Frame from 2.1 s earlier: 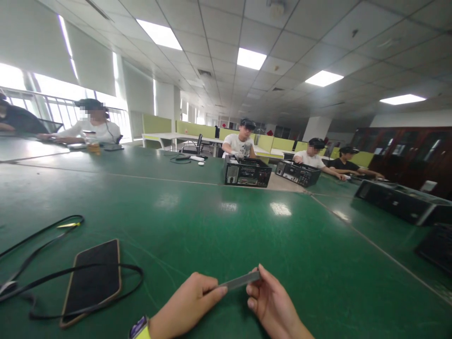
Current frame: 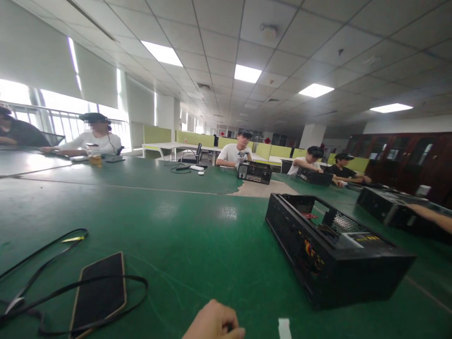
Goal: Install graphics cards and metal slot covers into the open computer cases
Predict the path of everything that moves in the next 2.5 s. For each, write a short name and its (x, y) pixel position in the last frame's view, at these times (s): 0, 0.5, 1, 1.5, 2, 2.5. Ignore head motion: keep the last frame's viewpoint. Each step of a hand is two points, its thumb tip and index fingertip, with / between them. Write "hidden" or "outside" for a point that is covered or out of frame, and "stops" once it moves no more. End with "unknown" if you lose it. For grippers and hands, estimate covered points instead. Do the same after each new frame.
metal slot cover: (343, 242) (315, 233) (307, 242) (307, 238) (288, 237) (292, 250)
left hand: outside outside outside outside outside (247, 287)/(247, 302)

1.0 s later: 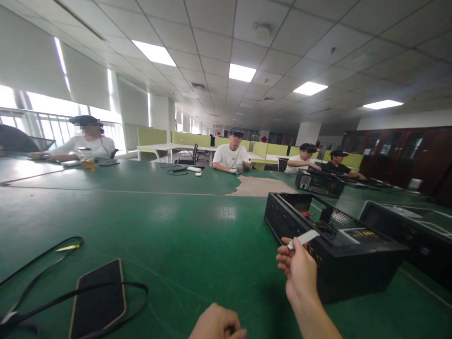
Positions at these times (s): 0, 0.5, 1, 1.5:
metal slot cover: (303, 239) (304, 235) (285, 236) (289, 248)
left hand: outside outside outside (246, 288)/(247, 302)
right hand: (292, 240)/(284, 242) (295, 235)/(286, 233) (291, 262)/(292, 300) (281, 254)/(270, 259)

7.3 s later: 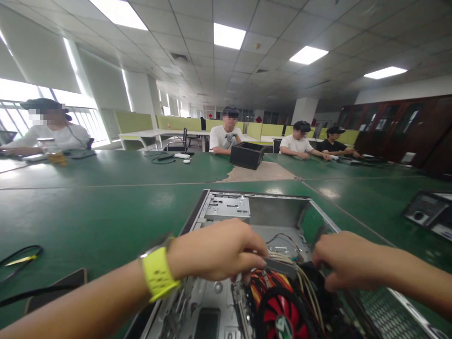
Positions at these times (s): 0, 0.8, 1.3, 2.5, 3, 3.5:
metal slot cover: hidden hidden (221, 212) (318, 209) (248, 240) (172, 262)
open computer case with red fan: (268, 278) (253, 271) (232, 203) (229, 154) stops
open black computer case with blue fan: (431, 215) (431, 215) (431, 215) (380, 213) (374, 247) (282, 293)
left hand: (262, 263)/(257, 280) outside (218, 236)/(213, 240) (317, 209)/(304, 214) (247, 241)/(226, 252) (157, 262)/(128, 267)

